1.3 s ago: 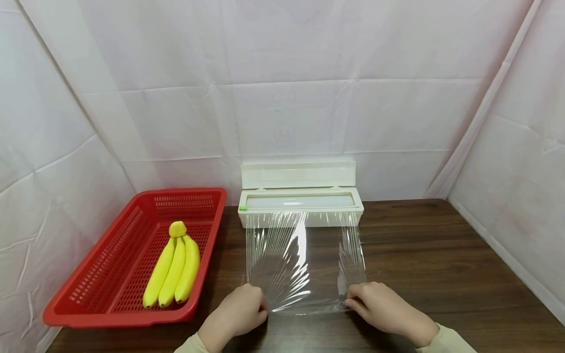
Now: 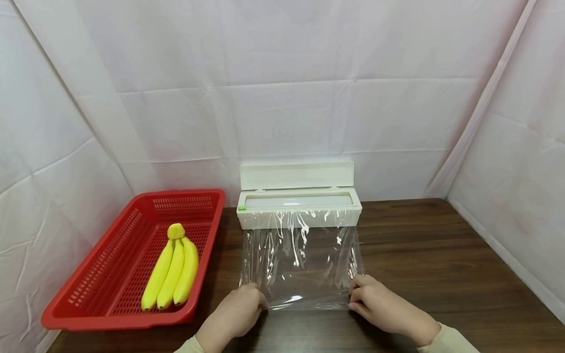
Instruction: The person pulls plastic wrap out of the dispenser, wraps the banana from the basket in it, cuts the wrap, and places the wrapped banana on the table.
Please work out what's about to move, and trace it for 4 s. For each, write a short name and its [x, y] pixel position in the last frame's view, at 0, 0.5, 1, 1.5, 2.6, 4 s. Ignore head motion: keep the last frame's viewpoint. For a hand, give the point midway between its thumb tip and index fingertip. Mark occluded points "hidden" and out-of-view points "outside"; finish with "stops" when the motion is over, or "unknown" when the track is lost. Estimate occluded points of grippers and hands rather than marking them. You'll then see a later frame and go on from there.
left hand: [267, 306] [263, 307] [260, 310] [256, 311] [255, 316] [263, 300]

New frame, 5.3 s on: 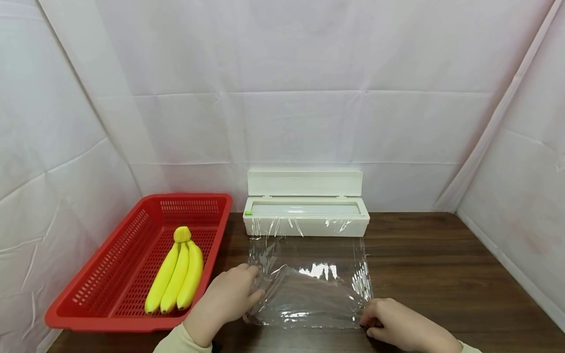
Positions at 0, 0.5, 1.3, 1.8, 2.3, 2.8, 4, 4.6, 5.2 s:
left hand: [264, 282] [264, 278] [257, 273] [254, 266] [252, 259] [250, 254] [252, 244] [251, 238] unknown

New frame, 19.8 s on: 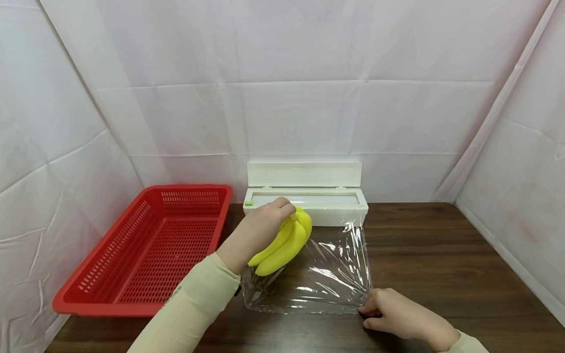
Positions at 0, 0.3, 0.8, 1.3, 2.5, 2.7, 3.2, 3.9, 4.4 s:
clear plastic wrap sheet: hidden [308, 266] [312, 270] [313, 273] [312, 280] [312, 280] [315, 283] [328, 276] [320, 275]
bunch of yellow bananas: hidden [290, 244] [298, 251] [303, 255] [306, 252] [307, 248] stops

